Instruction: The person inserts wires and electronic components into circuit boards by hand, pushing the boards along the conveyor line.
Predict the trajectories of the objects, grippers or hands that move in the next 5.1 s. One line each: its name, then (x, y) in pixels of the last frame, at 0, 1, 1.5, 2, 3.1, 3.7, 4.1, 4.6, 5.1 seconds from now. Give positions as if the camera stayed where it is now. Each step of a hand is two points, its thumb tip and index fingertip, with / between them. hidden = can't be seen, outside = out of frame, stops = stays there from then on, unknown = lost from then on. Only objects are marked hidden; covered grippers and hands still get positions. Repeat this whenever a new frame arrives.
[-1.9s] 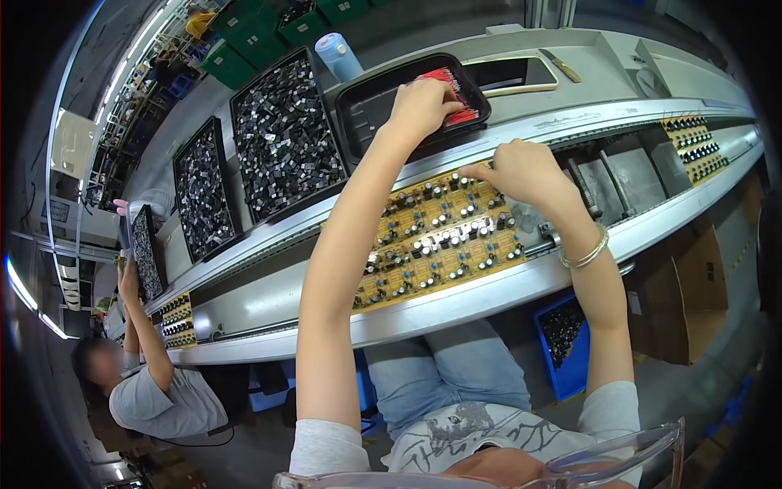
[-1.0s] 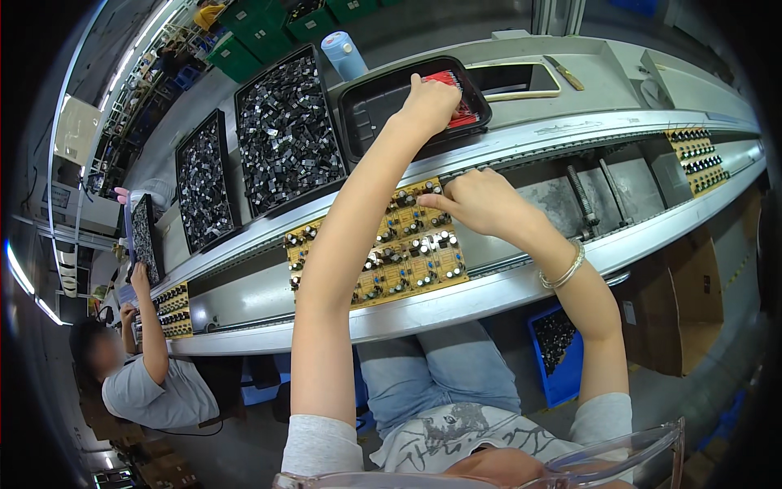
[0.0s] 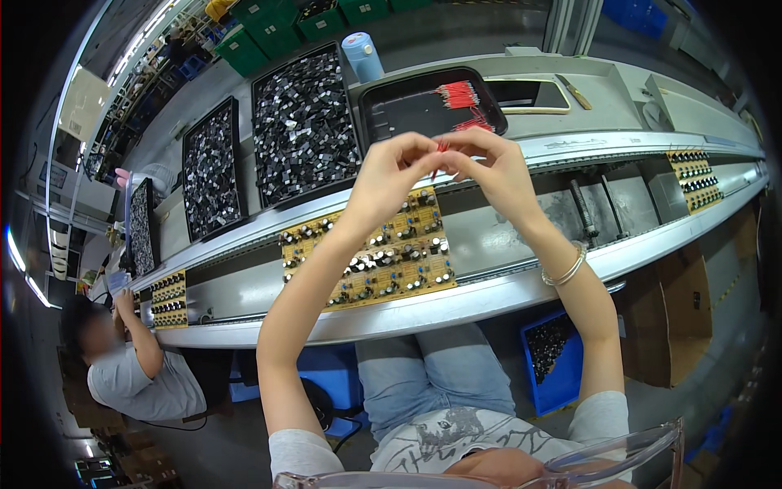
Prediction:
small bunch of red wires: (439, 152) (343, 192) (345, 196) (348, 199) (387, 219) (368, 205) (369, 205) (377, 210) (386, 216)
left hand: (442, 157)/(441, 158) (344, 196)/(348, 194) (347, 199)/(351, 197) (350, 202)/(353, 200) (387, 228)/(387, 220) (367, 213)/(370, 207) (369, 214)/(371, 208) (375, 218)/(377, 211) (384, 223)/(388, 215)
right hand: (444, 156)/(438, 145) (429, 172)/(436, 171) (430, 172)/(433, 170) (432, 173)/(436, 171) (395, 223)/(396, 214) (425, 181)/(427, 177) (427, 184)/(428, 180) (414, 191)/(410, 179) (389, 224)/(393, 214)

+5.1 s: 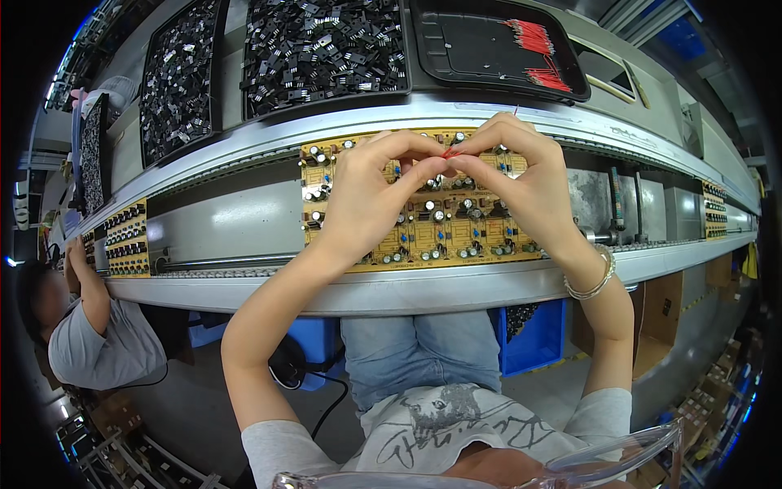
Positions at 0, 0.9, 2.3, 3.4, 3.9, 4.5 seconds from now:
small bunch of red wires: (446, 155) (417, 122) (423, 138) (391, 106) (426, 143) (405, 120)
red wire: hidden (465, 125) (469, 134) (446, 127) hidden hidden
left hand: (440, 164)/(442, 154) (416, 137)/(413, 127) (426, 145)/(421, 139) (392, 117)/(389, 113) (425, 154)/(415, 151) (406, 128)/(398, 123)
right hand: (453, 168)/(459, 156) (479, 119)/(487, 116) (480, 135)/(483, 127) (459, 125)/(462, 117) (447, 145)/(447, 124) (414, 123)/(423, 111)

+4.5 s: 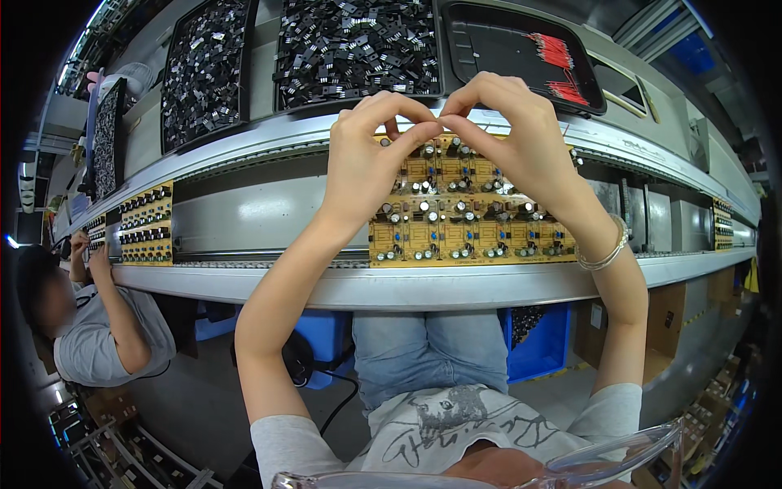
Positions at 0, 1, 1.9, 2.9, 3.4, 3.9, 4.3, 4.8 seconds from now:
small bunch of red wires: (437, 121) (412, 99) (423, 130) (425, 136) (425, 134) (435, 128) stops
red wire: hidden (450, 131) (468, 135) stops
left hand: (437, 129)/(429, 124) (419, 110)/(415, 105) (422, 134)/(414, 125) (427, 134)/(419, 125) (422, 142)/(417, 126) (421, 138)/(415, 117) (415, 133)/(415, 116) (369, 88)/(372, 82)
right hand: (447, 124)/(456, 114) (457, 118)/(465, 116) (464, 116)/(466, 104) (483, 83)/(483, 73) (574, 72)/(572, 66) (564, 83)/(567, 81) (567, 77)/(573, 77) (468, 115)/(471, 110)

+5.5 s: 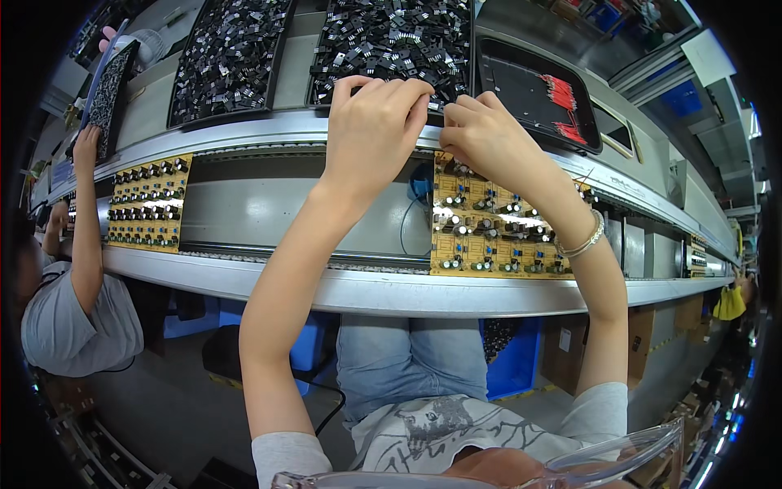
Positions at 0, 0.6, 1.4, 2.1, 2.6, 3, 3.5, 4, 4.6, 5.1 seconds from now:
yellow circuit board: (507, 220) (518, 218) (592, 233) (661, 247) (670, 251) stops
yellow circuit board: (148, 204) (148, 204) (148, 204) (148, 204) (148, 204) (167, 195) (173, 189) (202, 193) (241, 207) (243, 223)
left hand: (423, 100)/(427, 95) (418, 99)/(423, 93) (420, 119)/(424, 114) (448, 147)/(452, 142) (408, 141)/(425, 122) (112, 223)/(107, 207) (124, 232)/(109, 214) (132, 245)/(124, 215) (168, 207)/(152, 174) (387, 68)/(390, 53)
right hand: (451, 150)/(456, 148) (404, 284)/(420, 258) (490, 286)/(514, 261) (619, 250)/(623, 253) (604, 253)/(606, 235) (438, 431)/(398, 482) outside outside (443, 153)/(427, 141) (402, 69)/(407, 54)

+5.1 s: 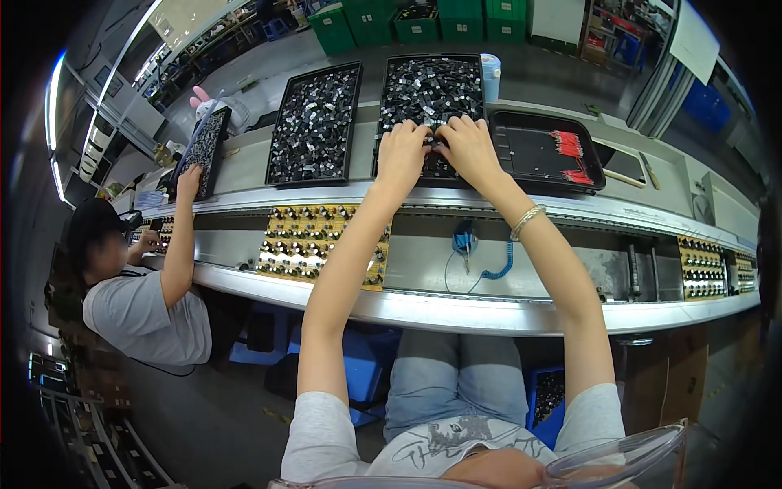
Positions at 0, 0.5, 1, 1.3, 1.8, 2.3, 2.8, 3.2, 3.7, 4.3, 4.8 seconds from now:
small black component: hidden (434, 145) (445, 161) (421, 168) (411, 199) (399, 208) (403, 209) (403, 210) (409, 214) stops
small black component: hidden (423, 142) (403, 169) (398, 172) (392, 166) (379, 176) (379, 188) (377, 192) (382, 208) stops
left hand: (427, 148)/(427, 136) (422, 145)/(417, 139) (401, 175)/(399, 165) (396, 177)/(394, 170) (386, 169)/(394, 163) (378, 183)/(381, 169) (373, 188)/(374, 180) (371, 190)/(372, 185) (377, 210)/(378, 203) stops
right hand: (440, 148)/(440, 136) (434, 148)/(438, 145) (446, 157)/(449, 153) (424, 173)/(414, 162) (408, 199)/(411, 198) (398, 210)/(400, 205) (401, 211)/(406, 209) (403, 212)/(406, 211) (403, 196)/(404, 178) (410, 180)/(406, 163) (417, 169)/(414, 153)

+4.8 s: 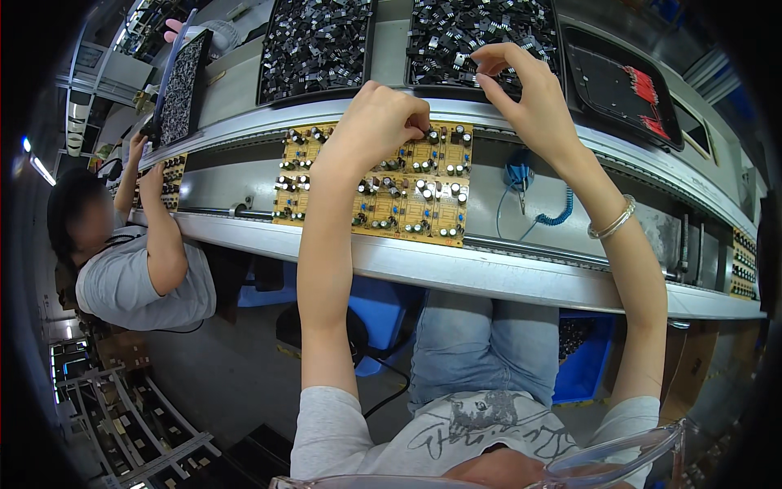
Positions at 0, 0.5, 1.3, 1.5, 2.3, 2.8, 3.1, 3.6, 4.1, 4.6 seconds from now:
small black component: hidden (474, 55) (507, 44) (505, 49) (458, 170) (460, 191) (455, 191) (443, 188) (471, 198) (471, 198)
small black component: hidden hidden hidden (458, 57) (446, 86) (436, 133) (440, 134) (430, 131) (437, 195) (443, 194)
left hand: (418, 131)/(418, 122) (417, 133)/(421, 112) (431, 71)/(426, 63) (462, 66)/(450, 51) (439, 90)/(443, 75) (424, 138)/(429, 128) (425, 138)/(432, 128) (425, 139)/(428, 120) (429, 196)/(440, 171) (437, 197)/(443, 151)
right hand: (481, 80)/(478, 59) (478, 63)/(477, 51) (512, 51)/(510, 40) (515, 52)/(511, 43) (470, 173)/(472, 166) (480, 191)/(477, 185) (474, 189)/(469, 182) (468, 190)/(466, 188) (450, 109)/(471, 93) (452, 100)/(470, 90)

